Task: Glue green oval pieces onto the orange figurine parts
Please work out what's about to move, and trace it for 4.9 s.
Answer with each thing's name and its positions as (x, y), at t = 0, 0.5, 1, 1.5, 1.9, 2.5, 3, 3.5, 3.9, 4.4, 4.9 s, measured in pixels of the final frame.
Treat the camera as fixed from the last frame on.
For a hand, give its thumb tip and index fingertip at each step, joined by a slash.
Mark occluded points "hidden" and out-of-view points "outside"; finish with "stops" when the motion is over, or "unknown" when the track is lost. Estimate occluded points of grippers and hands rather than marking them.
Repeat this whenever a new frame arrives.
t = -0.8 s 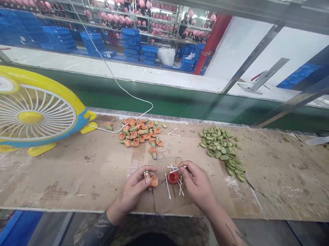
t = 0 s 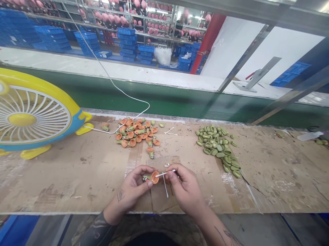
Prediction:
orange and green figurine: (152, 178) (152, 177) (151, 176) (152, 178) (148, 178) (155, 213) outside outside outside outside outside
white cotton swab: (166, 173) (168, 172) (175, 173) stops
green oval piece: hidden hidden hidden (206, 154) (203, 167) (203, 185) outside outside outside outside (142, 245)
left hand: (154, 181)/(153, 172) (154, 181)/(153, 173) (153, 177)/(152, 171) (154, 179)/(153, 172) (153, 182)/(150, 169) (157, 217)/(155, 199) outside outside outside outside outside/(152, 236)
right hand: (170, 171)/(166, 176) (172, 171)/(169, 175) (199, 157)/(200, 151) (209, 157)/(204, 154) (204, 166)/(201, 162) (206, 191)/(200, 180) outside outside outside outside outside

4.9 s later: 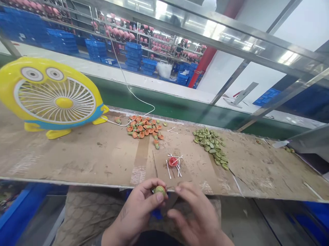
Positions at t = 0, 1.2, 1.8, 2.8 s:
orange and green figurine: (159, 195) (160, 186) (153, 156) (154, 158)
green oval piece: (160, 190) (161, 190) (154, 157) (154, 160)
left hand: (165, 193)/(166, 188) (169, 196)/(168, 184) (159, 156)/(158, 162) (158, 161)/(156, 158)
right hand: (176, 208)/(175, 190) (196, 171)/(194, 170) stops

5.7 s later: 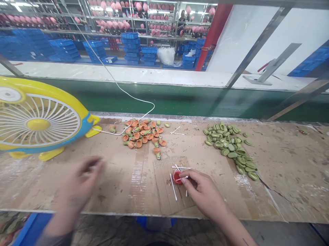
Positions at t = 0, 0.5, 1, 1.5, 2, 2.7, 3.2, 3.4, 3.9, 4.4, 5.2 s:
orange and green figurine: (157, 153) (152, 150) (159, 181) (159, 185) (161, 187) (160, 182) (161, 184) (160, 186) (158, 181) (159, 185) (153, 182)
white cotton swab: (182, 178) (185, 178) (185, 177) (181, 183) (174, 184) (186, 177) (175, 182) (174, 183) (184, 177) (176, 183) (185, 177)
left hand: (111, 156)/(109, 158) (153, 151)/(152, 145) (158, 184)/(160, 176) (158, 184)/(163, 180) (159, 186)/(164, 182) (159, 185)/(162, 177) (160, 188)/(165, 180) (160, 189)/(166, 180) (158, 185)/(161, 172) (160, 188)/(165, 179) (156, 184)/(158, 176)
right hand: (183, 178)/(178, 180) (187, 178)/(180, 180) (190, 179)/(184, 182) (186, 182)/(181, 183) (178, 184)/(173, 186) (188, 176)/(184, 179) (178, 182)/(172, 183) (178, 186)/(173, 187) (185, 177)/(180, 178) (179, 183)/(175, 185) (186, 176)/(182, 178)

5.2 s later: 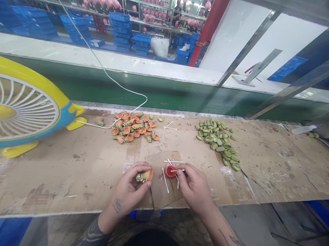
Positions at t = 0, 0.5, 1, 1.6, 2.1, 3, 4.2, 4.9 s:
orange and green figurine: (145, 176) (143, 176) (143, 180) (139, 183) (140, 177) (142, 178) (138, 236) (146, 214)
white cotton swab: (177, 170) (167, 174) (159, 175) (159, 180) (176, 172) stops
green oval piece: hidden hidden hidden hidden hidden (198, 169) (150, 228) (146, 209)
left hand: (149, 178)/(151, 170) (144, 177)/(147, 174) (143, 178)/(146, 181) (138, 178)/(144, 184) (137, 174)/(142, 179) (142, 177)/(145, 178) outside/(146, 229) (150, 213)/(155, 200)
right hand: (179, 170)/(174, 172) (171, 173)/(166, 175) (162, 173)/(158, 176) (166, 179)/(160, 183) (201, 155)/(199, 149) (203, 174)/(194, 165) (157, 230)/(145, 220) (156, 241)/(149, 215)

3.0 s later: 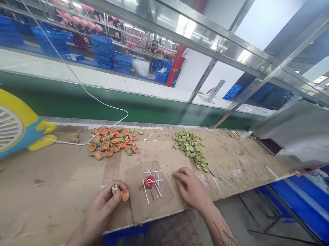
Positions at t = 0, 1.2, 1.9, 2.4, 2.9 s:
orange and green figurine: (121, 193) outside (124, 225) (120, 212) (118, 211)
green oval piece: (175, 176) (128, 237) (124, 219) (118, 211) (116, 211)
left hand: (121, 190)/(125, 193) outside/(123, 236) (127, 222)/(133, 211) (119, 208)/(126, 207) (117, 209)/(121, 208)
right hand: (180, 180)/(172, 173) (135, 239)/(123, 229) outside/(127, 221) (174, 180)/(172, 177) (172, 181)/(170, 178)

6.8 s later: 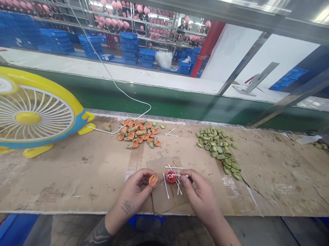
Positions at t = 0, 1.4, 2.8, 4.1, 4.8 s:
white cotton swab: (179, 176) (178, 175) (168, 179) (178, 177) (167, 180)
right hand: (182, 176)/(176, 177) (181, 174)/(176, 176) (171, 179)/(165, 180) (181, 177)/(177, 179) (170, 178)/(165, 180)

